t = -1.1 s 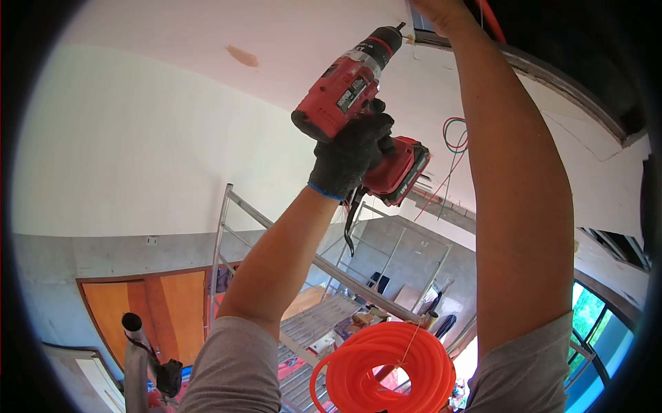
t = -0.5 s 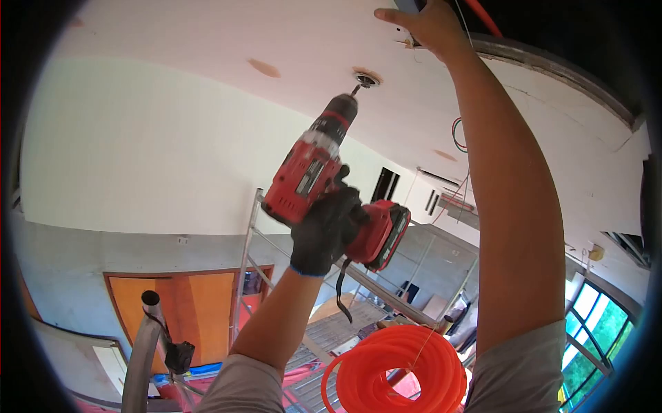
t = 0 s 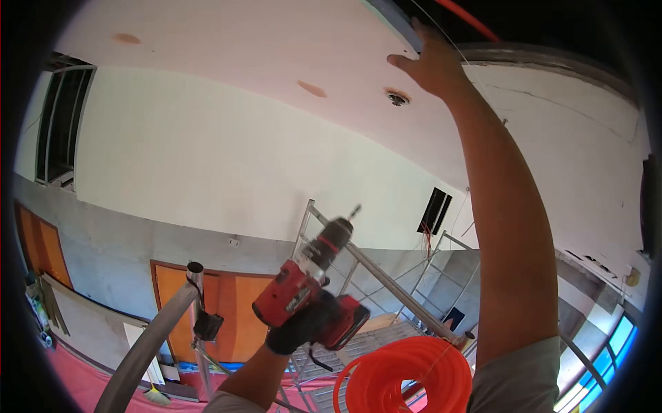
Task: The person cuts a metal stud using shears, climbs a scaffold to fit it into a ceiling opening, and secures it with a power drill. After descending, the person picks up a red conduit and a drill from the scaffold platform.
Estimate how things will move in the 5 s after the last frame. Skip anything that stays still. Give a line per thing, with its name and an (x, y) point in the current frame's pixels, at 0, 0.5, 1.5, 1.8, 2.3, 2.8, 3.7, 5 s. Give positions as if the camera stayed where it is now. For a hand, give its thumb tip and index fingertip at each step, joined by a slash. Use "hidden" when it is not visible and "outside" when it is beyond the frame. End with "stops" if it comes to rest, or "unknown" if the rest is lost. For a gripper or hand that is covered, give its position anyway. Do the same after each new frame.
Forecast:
red cordless drill: (295, 291) (322, 391) hidden hidden hidden hidden outside outside
left hand: (308, 301)/(313, 288) (339, 391)/(346, 385) outside/(453, 410) outside outside unknown
right hand: (390, 57)/(415, 21) (443, 183)/(435, 150) (622, 167)/(628, 168) (627, 143)/(630, 126) unknown

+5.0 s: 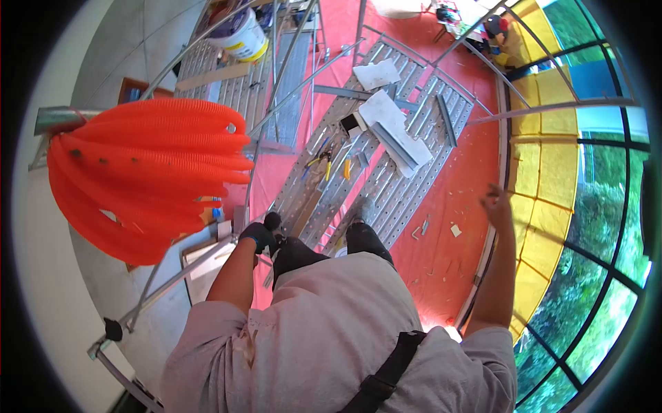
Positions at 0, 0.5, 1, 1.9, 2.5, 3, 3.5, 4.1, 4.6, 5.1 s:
red cordless drill: (271, 227) (267, 256) (266, 276) (265, 210) (273, 213) (267, 208) (261, 204) (321, 197) (326, 166) (332, 165)
left hand: (274, 244)/(268, 244) (275, 269)/(272, 272) (278, 279)/(276, 283) (265, 221)/(261, 218) (271, 224)/(268, 219) (242, 227)/(241, 218) (260, 223)/(257, 214) (320, 202)/(312, 198) (319, 170)/(319, 169) (325, 170)/(324, 167)
right hand: (483, 196)/(492, 181) (462, 213)/(469, 205) (450, 203)/(457, 195) (374, 222)/(383, 218) (389, 238)/(398, 236) (366, 232)/(377, 230) (377, 221)/(385, 220) (386, 211)/(393, 210) (388, 156)/(396, 156) (399, 148)/(388, 151)

